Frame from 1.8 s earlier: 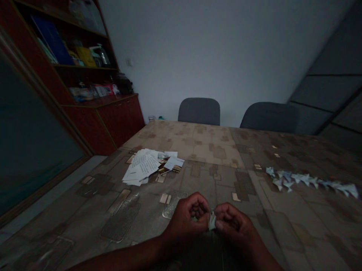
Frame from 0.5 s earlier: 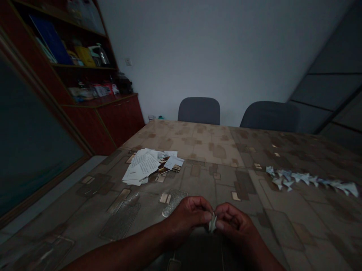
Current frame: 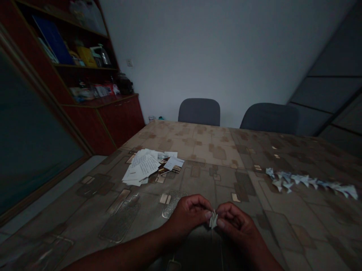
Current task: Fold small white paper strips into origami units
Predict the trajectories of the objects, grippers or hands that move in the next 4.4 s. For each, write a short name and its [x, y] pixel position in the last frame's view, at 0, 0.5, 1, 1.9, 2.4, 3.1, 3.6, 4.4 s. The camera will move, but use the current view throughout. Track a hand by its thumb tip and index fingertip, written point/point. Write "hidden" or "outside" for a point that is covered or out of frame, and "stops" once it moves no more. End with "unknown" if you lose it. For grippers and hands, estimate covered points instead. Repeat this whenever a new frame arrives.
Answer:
small folded white origami unit: [213, 220] [215, 213] [215, 212] [215, 213] [214, 213] [215, 215] [215, 213] [216, 216]
left hand: [216, 214]/[211, 215] [218, 223]/[210, 208] [211, 218]/[209, 212] [214, 219]/[210, 214] [213, 221]/[211, 210] [208, 215]/[213, 220] [210, 220]/[213, 225] [211, 222]/[213, 226]
right hand: [218, 220]/[217, 219] [219, 214]/[219, 214] [222, 214]/[220, 216] [218, 219]/[220, 222] [219, 219]/[221, 228] [220, 212]/[226, 235] [214, 217]/[216, 226] [213, 220]/[219, 231]

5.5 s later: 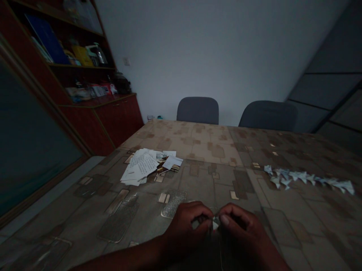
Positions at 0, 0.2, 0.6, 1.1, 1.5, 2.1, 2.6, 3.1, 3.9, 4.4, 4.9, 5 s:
left hand: [209, 222]/[215, 224] [209, 222]/[214, 226] [212, 224]/[215, 227] [212, 224]/[216, 230] [210, 220]/[213, 223] [208, 221]/[212, 225] [210, 222]/[212, 226] [214, 223]/[212, 224] [217, 225]/[211, 227] [211, 223]/[214, 227] stops
right hand: [219, 217]/[221, 227] [218, 218]/[221, 227] [219, 216]/[222, 227] [215, 223]/[222, 230] [223, 219]/[218, 222] [220, 226]/[213, 219] [218, 225]/[210, 219] [222, 220]/[212, 218] [221, 226]/[211, 225] [222, 227]/[213, 222] [218, 226]/[209, 223] [218, 226]/[209, 222]

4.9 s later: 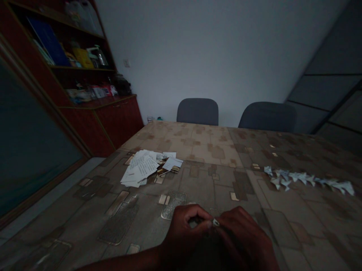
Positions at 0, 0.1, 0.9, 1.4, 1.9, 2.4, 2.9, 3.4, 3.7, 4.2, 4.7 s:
small folded white origami unit: [215, 223] [216, 223] [216, 226] [216, 226] [216, 228] [215, 227] [214, 221] [213, 217] [212, 215] [213, 216] [214, 218]
left hand: [210, 223]/[213, 228] [209, 223]/[213, 228] [215, 225]/[212, 228] [215, 225]/[212, 228] [215, 230]/[211, 232] [214, 228]/[212, 233] [207, 220]/[210, 226] [210, 221]/[210, 228] [207, 217]/[208, 222] [208, 221]/[212, 219] [208, 219]/[212, 220]
right hand: [219, 228]/[210, 224] [219, 227]/[210, 224] [221, 229]/[213, 227] [221, 228]/[213, 226] [221, 230]/[213, 228] [220, 229]/[214, 231] [217, 226]/[209, 219] [216, 220]/[211, 224] [218, 219]/[213, 210] [221, 217]/[220, 223] [220, 218]/[220, 225]

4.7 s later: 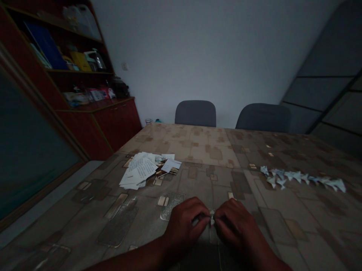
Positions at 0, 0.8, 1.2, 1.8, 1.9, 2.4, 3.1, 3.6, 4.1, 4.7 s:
left hand: [206, 219]/[210, 221] [207, 220]/[210, 223] [208, 220]/[212, 221] [206, 219]/[210, 223] [206, 220]/[210, 221] [209, 227]/[210, 215] [206, 217]/[209, 225] [207, 218]/[210, 224] [209, 224]/[212, 230] [207, 219]/[210, 227]
right hand: [218, 218]/[218, 224] [221, 218]/[219, 226] [218, 218]/[217, 224] [222, 217]/[220, 225] [221, 218]/[219, 226] [221, 217]/[219, 224] [225, 214]/[224, 222] [224, 217]/[222, 224] [220, 223]/[214, 224] [217, 220]/[215, 226]

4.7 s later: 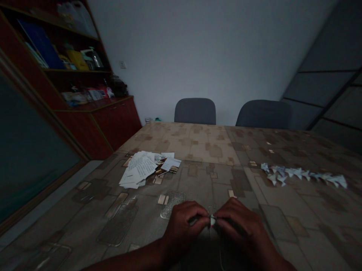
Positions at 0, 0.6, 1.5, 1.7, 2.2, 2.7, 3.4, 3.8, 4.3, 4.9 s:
small folded white origami unit: [212, 221] [213, 217] [216, 222] [216, 221] [232, 211] [263, 196] [291, 182] stops
left hand: [207, 217]/[211, 224] [209, 221]/[208, 222] [204, 211]/[206, 214] [203, 211]/[206, 214] [203, 211]/[205, 215] [203, 210]/[204, 216] [203, 209]/[203, 216] [203, 209]/[203, 216] [203, 210]/[204, 217] [197, 202]/[202, 202]
right hand: [217, 218]/[216, 224] [219, 215]/[218, 223] [223, 218]/[223, 229] [223, 219]/[222, 228] [234, 206]/[234, 213] unknown

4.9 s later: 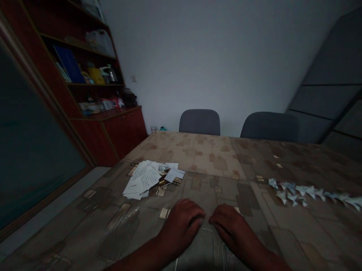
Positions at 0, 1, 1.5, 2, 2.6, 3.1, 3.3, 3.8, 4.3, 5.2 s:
small white paper square: [172, 166] [172, 166] [172, 166] [172, 166] [172, 166] [172, 166] [172, 166] [174, 166] [174, 152] [212, 233]
left hand: [201, 218]/[206, 219] [176, 180]/[179, 180] [175, 182]/[177, 185] [161, 167]/[166, 161] [158, 184]/[159, 167] [168, 174]/[171, 168] [172, 168]/[174, 167] [177, 161]/[178, 159] [173, 146]/[173, 144] [201, 240]/[207, 230]
right hand: [216, 223]/[209, 227] [216, 222]/[209, 225] [216, 222]/[210, 227] [216, 222]/[211, 227] [216, 222]/[211, 227] [216, 221]/[210, 226] [216, 221]/[210, 226] [216, 222]/[210, 227] [215, 221]/[209, 226] [223, 237]/[218, 240]

